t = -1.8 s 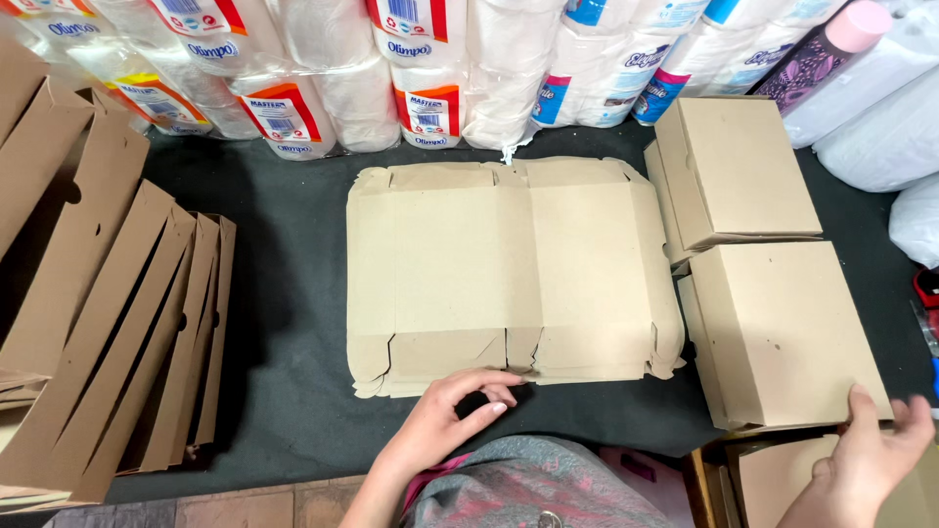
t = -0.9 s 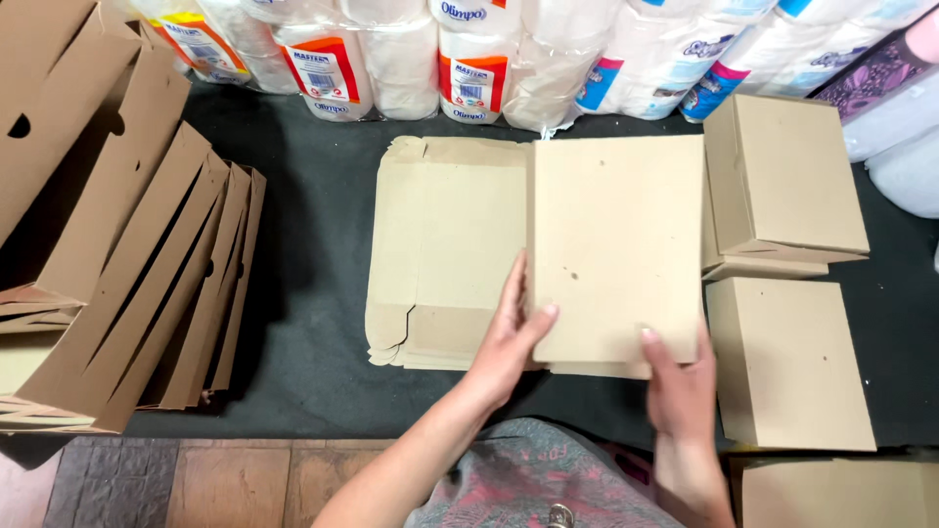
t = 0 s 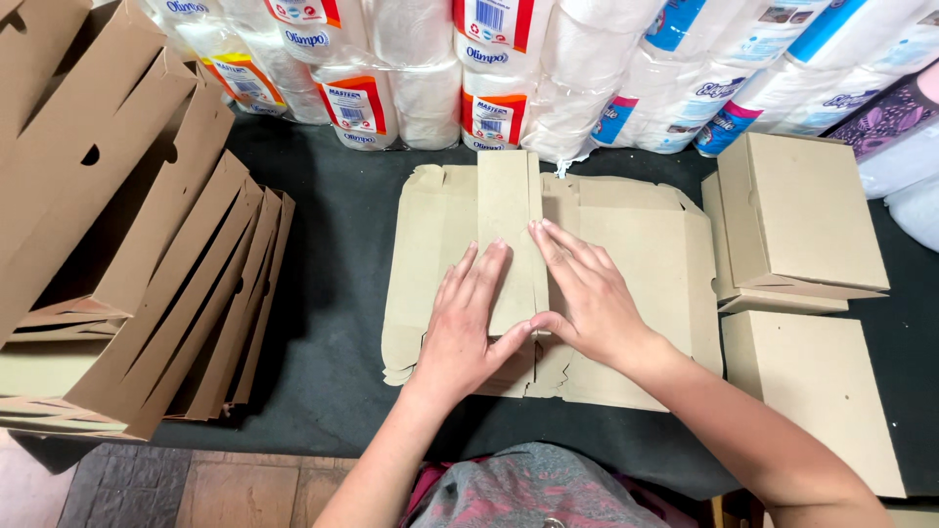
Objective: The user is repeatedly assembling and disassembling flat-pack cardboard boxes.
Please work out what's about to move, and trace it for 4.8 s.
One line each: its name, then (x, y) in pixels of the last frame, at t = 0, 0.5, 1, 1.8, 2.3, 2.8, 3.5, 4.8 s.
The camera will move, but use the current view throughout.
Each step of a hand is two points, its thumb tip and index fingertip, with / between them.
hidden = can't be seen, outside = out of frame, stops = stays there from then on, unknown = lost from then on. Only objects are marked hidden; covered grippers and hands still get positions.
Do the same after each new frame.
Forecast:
brown cardboard clamshell box: (512, 235) (506, 242) (479, 259) (476, 253) (472, 254) (472, 253) (476, 246) (595, 279)
left hand: (535, 323)/(507, 248) (396, 309)/(382, 257) (351, 322)/(337, 305) (527, 376)/(542, 343) (523, 368)/(533, 334) (522, 375)/(530, 345) (485, 343)/(504, 334) (472, 351)/(485, 340)
right hand: (528, 334)/(537, 226) (616, 305)/(642, 245) (595, 313)/(609, 276) (565, 361)/(562, 350) (564, 348)/(568, 348) (532, 364)/(536, 362) (528, 346)/(526, 345) (594, 412)/(590, 405)

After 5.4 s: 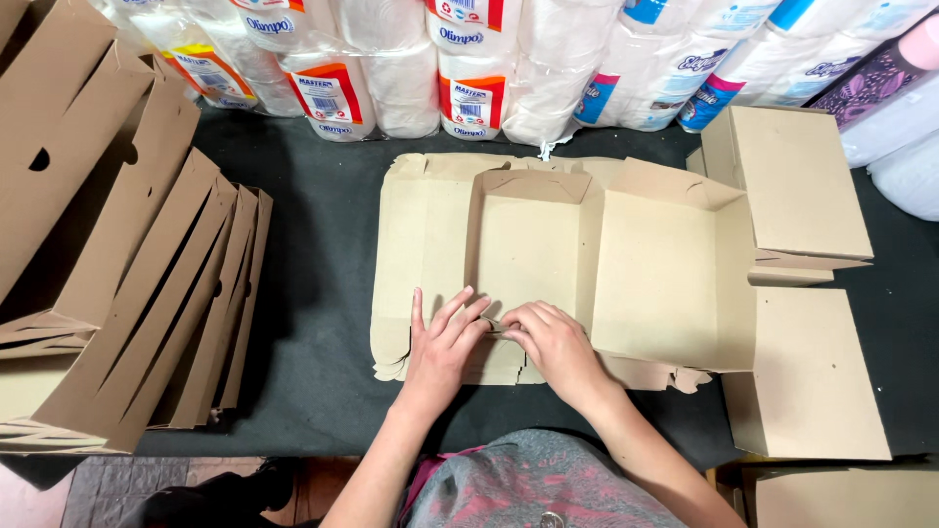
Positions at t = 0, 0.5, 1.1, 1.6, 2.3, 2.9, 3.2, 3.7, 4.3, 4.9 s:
brown cardboard clamshell box: (602, 264) (602, 243) (588, 244) (581, 248) (581, 247) (579, 251) (509, 259) (451, 246) stops
left hand: (485, 331)/(489, 329) (486, 330)/(492, 328) (524, 370)/(539, 311) (539, 327)/(543, 321) (550, 320)/(541, 325) (533, 320)/(520, 326) (440, 334)/(434, 335) (543, 348)/(549, 346) (534, 326)/(542, 320) (545, 370)/(548, 355)
right hand: (506, 332)/(502, 324) (510, 323)/(508, 316) (526, 335)/(519, 321) (555, 343)/(554, 330) (564, 336)/(559, 331) (594, 343)/(584, 331) (607, 362)/(606, 343) (600, 339)/(600, 326) (572, 336)/(565, 333) (590, 279)/(610, 251)

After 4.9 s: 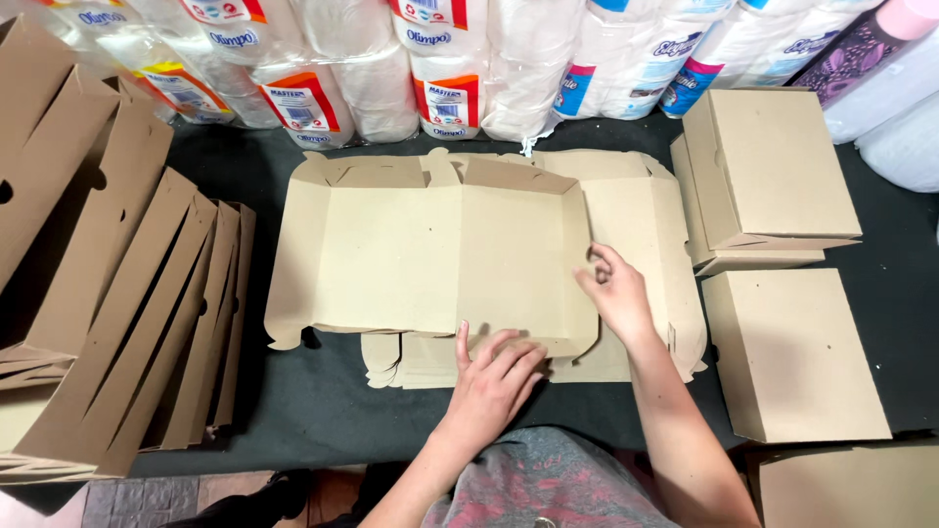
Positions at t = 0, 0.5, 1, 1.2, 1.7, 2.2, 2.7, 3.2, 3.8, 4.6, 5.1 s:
brown cardboard clamshell box: (437, 252) (473, 256) (487, 278) (536, 287) (556, 268) (553, 257) (538, 267) (554, 281) (519, 251) (527, 267) (527, 266)
left hand: (538, 370)/(541, 355) (550, 411)/(563, 359) (414, 432)/(439, 407) (396, 333)/(411, 332) (426, 340)/(429, 337) (403, 344)/(411, 346) (417, 371)/(427, 343) (374, 285)/(379, 275) (368, 292)/(335, 270) (557, 385)/(559, 327) (557, 380)/(552, 326)
right hand: (580, 274)/(600, 245) (641, 358)/(632, 327) (596, 352)/(570, 363) (523, 401)/(525, 399) (470, 330)/(476, 335) (485, 332)/(486, 331) (662, 313)/(617, 286) (762, 295)/(727, 286) (685, 255)/(708, 230) (642, 296)/(659, 266) (550, 261)/(554, 231)

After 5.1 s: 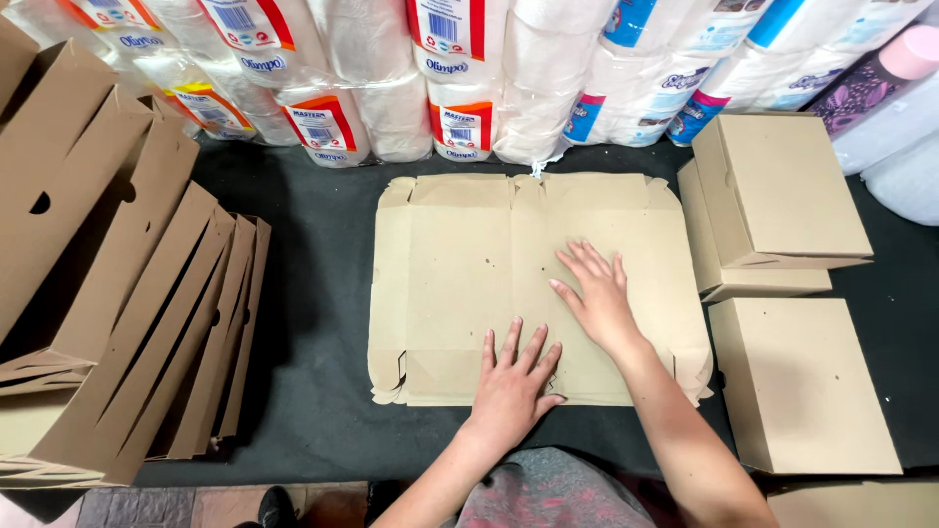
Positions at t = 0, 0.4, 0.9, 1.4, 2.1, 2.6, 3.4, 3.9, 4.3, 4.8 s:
brown cardboard clamshell box: (782, 189) (782, 189) (781, 187) (801, 177) (800, 170) (741, 202) (527, 263) (538, 271) (548, 269) (502, 265)
left hand: (561, 401)/(558, 346) (548, 389)/(550, 338) (540, 393)/(542, 340) (531, 390)/(545, 340) (531, 390)/(548, 337) (547, 350)/(527, 280) (562, 365)/(533, 286) (565, 378)/(535, 289) (521, 354)/(496, 279) (358, 330)/(363, 283)
right hand: (557, 282)/(561, 253) (826, 231)/(912, 234) (733, 270)/(765, 204) (763, 258)/(754, 244) (862, 203)/(895, 206) (790, 305)/(785, 266) (546, 357)/(543, 266) (568, 359)/(568, 270) (594, 353)/(604, 279) (628, 336)/(642, 274)

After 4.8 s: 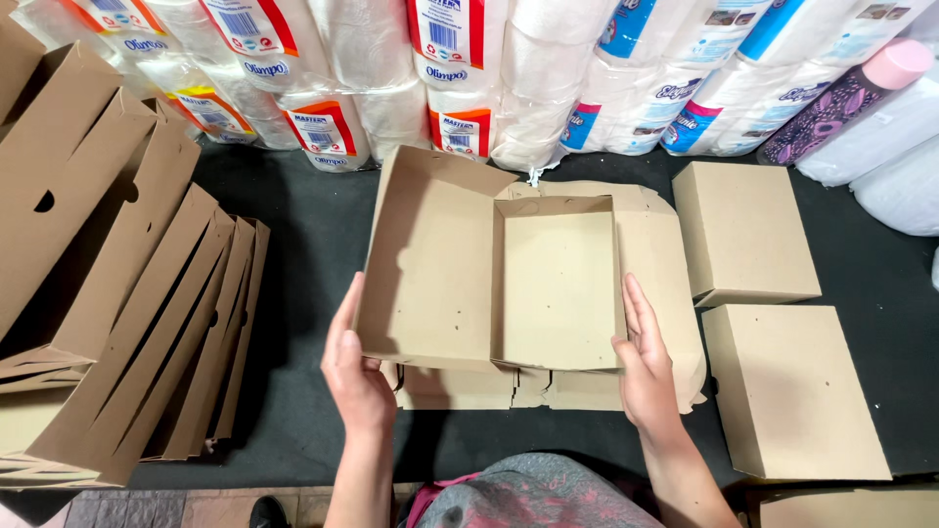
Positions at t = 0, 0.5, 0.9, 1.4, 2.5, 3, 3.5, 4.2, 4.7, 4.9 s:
brown cardboard clamshell box: (494, 267) (475, 261) (497, 257) (471, 261) (475, 252) (472, 252) (472, 254) (511, 273) (502, 271) (503, 271)
left hand: (352, 329)/(358, 283) (442, 387)/(425, 354) (532, 379)/(540, 343) (529, 377)/(541, 341) (482, 354)/(497, 345) (480, 350)/(495, 346) (476, 353)/(497, 349) (450, 376)/(442, 376) (439, 388)/(440, 385) (441, 386)/(440, 387)
right hand: (619, 339)/(632, 278) (584, 327)/(582, 290) (585, 341)/(584, 319) (561, 354)/(558, 353) (538, 351)/(539, 354) (535, 350)/(543, 356) (543, 350)/(552, 352) (525, 381)/(520, 351) (479, 364)/(480, 366) (477, 362)/(479, 366)

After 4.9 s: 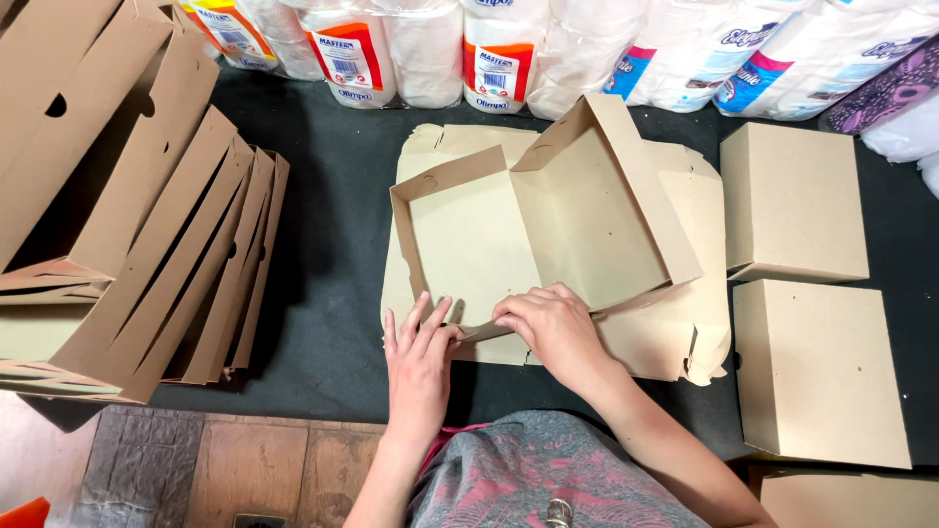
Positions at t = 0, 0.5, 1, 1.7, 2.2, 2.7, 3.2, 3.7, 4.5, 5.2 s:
brown cardboard clamshell box: (536, 224) (544, 241) (561, 267) (478, 203) (505, 208) (508, 208) (580, 226) (584, 203) (584, 201) (598, 222)
left hand: (462, 338)/(460, 338) (307, 299)/(348, 264) (423, 192)/(446, 248) (563, 303)/(536, 299) (557, 307)/(550, 309) (552, 299)/(547, 302) (514, 314)/(521, 289) (509, 313)/(509, 315) (522, 306)/(519, 313) (476, 313)/(475, 319)
right hand: (500, 317)/(501, 320) (559, 337)/(552, 344) (693, 302)/(691, 289) (634, 333)/(630, 318) (585, 315)/(589, 309) (592, 312)/(593, 310) (761, 324)/(765, 321) (542, 340)/(536, 316) (551, 311)/(548, 311) (594, 326)/(585, 321)

